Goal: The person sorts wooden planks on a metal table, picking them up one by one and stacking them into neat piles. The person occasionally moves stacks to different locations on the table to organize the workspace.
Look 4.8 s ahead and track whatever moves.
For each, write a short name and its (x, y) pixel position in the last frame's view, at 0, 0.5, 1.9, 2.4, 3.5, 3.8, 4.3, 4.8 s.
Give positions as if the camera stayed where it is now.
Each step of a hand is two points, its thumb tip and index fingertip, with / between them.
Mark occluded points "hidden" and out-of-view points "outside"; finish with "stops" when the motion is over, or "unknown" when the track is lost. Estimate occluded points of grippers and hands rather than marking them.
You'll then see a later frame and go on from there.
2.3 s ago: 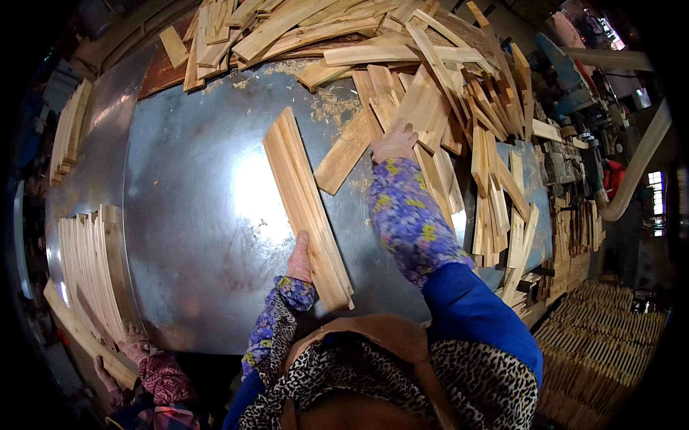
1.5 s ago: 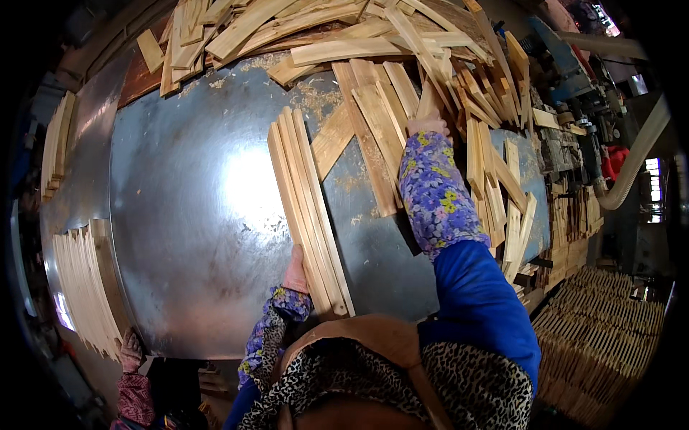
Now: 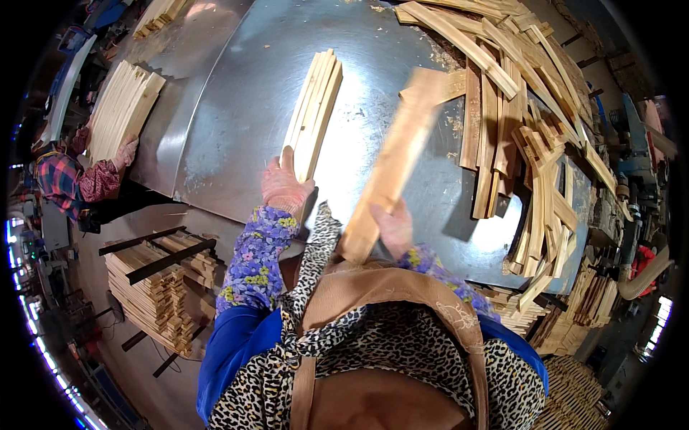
bundle of pale planks: (312, 116) (288, 119) (206, 152) stops
wide knotty plank: (393, 161) hidden (254, 146) (254, 146) (239, 140) (237, 131) (179, 128) (221, 134)
long tan plank: hidden hidden (369, 106) (367, 108) (359, 129) (297, 146) (247, 144) (207, 165)
long pale plank: (461, 43) (461, 43) (460, 32) (420, 43) hidden hidden hidden hidden
left hand: (310, 183)/(284, 148) (278, 179)/(248, 150) (374, 126)/(367, 127) (369, 123)/(366, 128) (257, 198)/(229, 182) (261, 177)/(249, 181) (193, 179)/(190, 177) (265, 166)/(263, 138)
right hand: (374, 200)/(386, 187) (351, 165)/(358, 148) (465, 64)/(466, 55) (417, 111)/(412, 106) (362, 125)/(369, 117) (306, 135)/(299, 137) (246, 138)/(262, 132) (247, 133)/(247, 122)

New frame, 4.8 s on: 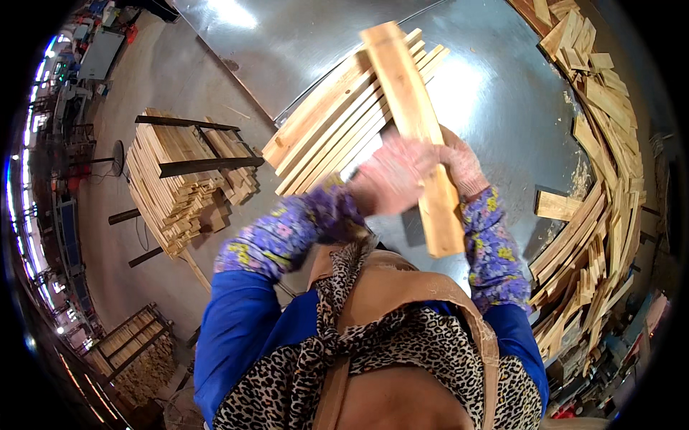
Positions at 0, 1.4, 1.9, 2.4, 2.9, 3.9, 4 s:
reddish plank: (567, 231) (581, 229) (524, 228) (506, 215) (371, 114) (360, 88) (358, 85)
golden plank: hidden hidden (561, 266) (502, 241) (496, 232) (367, 136) (367, 136)
left hand: (423, 187)/(434, 155) (516, 247)/(520, 228) (504, 235)/(501, 225) (475, 223)/(469, 213) (422, 208)/(415, 172) (331, 163)/(319, 115) (328, 162)/(316, 116)
right hand: (433, 147)/(423, 122) (550, 252)/(562, 260) (523, 288)/(541, 298) (469, 271)/(494, 268) (484, 239)/(496, 235) (546, 177)/(557, 201) (541, 179)/(554, 198)

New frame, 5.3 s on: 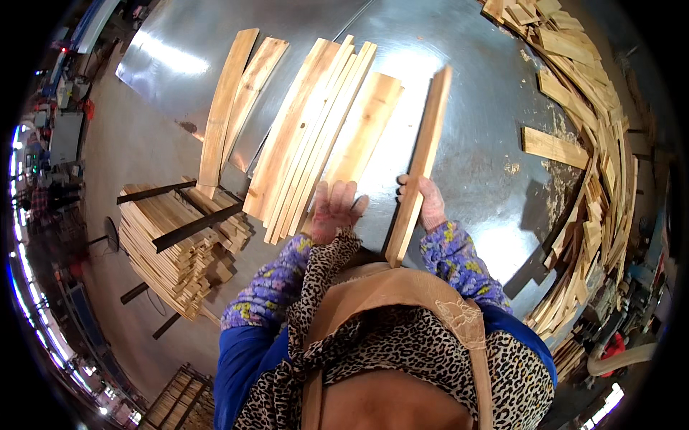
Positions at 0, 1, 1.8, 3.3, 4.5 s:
honey-colored plank: (554, 147) (554, 147) (502, 196) (468, 110) (463, 116)
broad pale plank: (567, 99) (567, 99) (567, 99) (570, 105) (516, 188)
left hand: (349, 207)/(348, 190) (278, 196)/(267, 159) (498, 186)/(495, 190) (441, 116)/(460, 133) (440, 129)/(459, 158)
right hand: (419, 175)/(404, 176) (417, 131)/(430, 110) (537, 241)/(546, 239) (543, 93)/(555, 90) (525, 73)/(538, 70)

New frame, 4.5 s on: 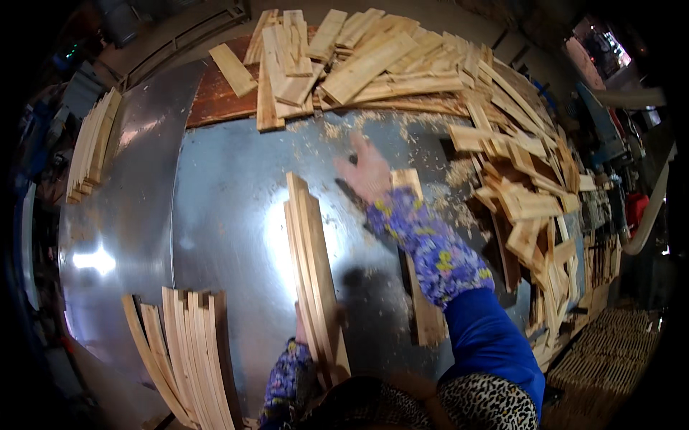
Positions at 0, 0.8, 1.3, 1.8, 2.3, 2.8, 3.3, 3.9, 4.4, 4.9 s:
honey-colored plank: (306, 279) (293, 272) (296, 267) (292, 258) (305, 275) (282, 284) (246, 267) (244, 275) (250, 288) (221, 375)
broad pale plank: (422, 269) (422, 269) (422, 269) (422, 269) (420, 251) (302, 131) (231, 72) (311, 64) (354, 204) (263, 309)
short yellowish plank: (368, 67) (426, 93) (359, 31) (324, 37) (324, 37) (324, 37) hidden hidden hidden hidden
long grainy plank: (398, 88) (398, 88) (398, 88) (387, 88) (394, 42) (394, 42) hidden hidden hidden hidden
left hand: (303, 295)/(339, 304) (310, 298)/(334, 297) (311, 295)/(334, 289) (313, 297)/(336, 293) (313, 301)/(345, 303) (277, 327)/(307, 315) (260, 322)/(286, 302) (258, 331)/(282, 311) (254, 335)/(274, 313) (286, 375)/(257, 347)
right hand: (336, 164)/(351, 138) (431, 141)/(424, 140) (370, 103)/(373, 96) (384, 79)/(395, 81) (405, 264)/(437, 232) (328, 206)/(336, 165) (242, 106)/(247, 81) (331, 109)/(336, 83) (364, 238)/(342, 238) (303, 347)/(305, 320)

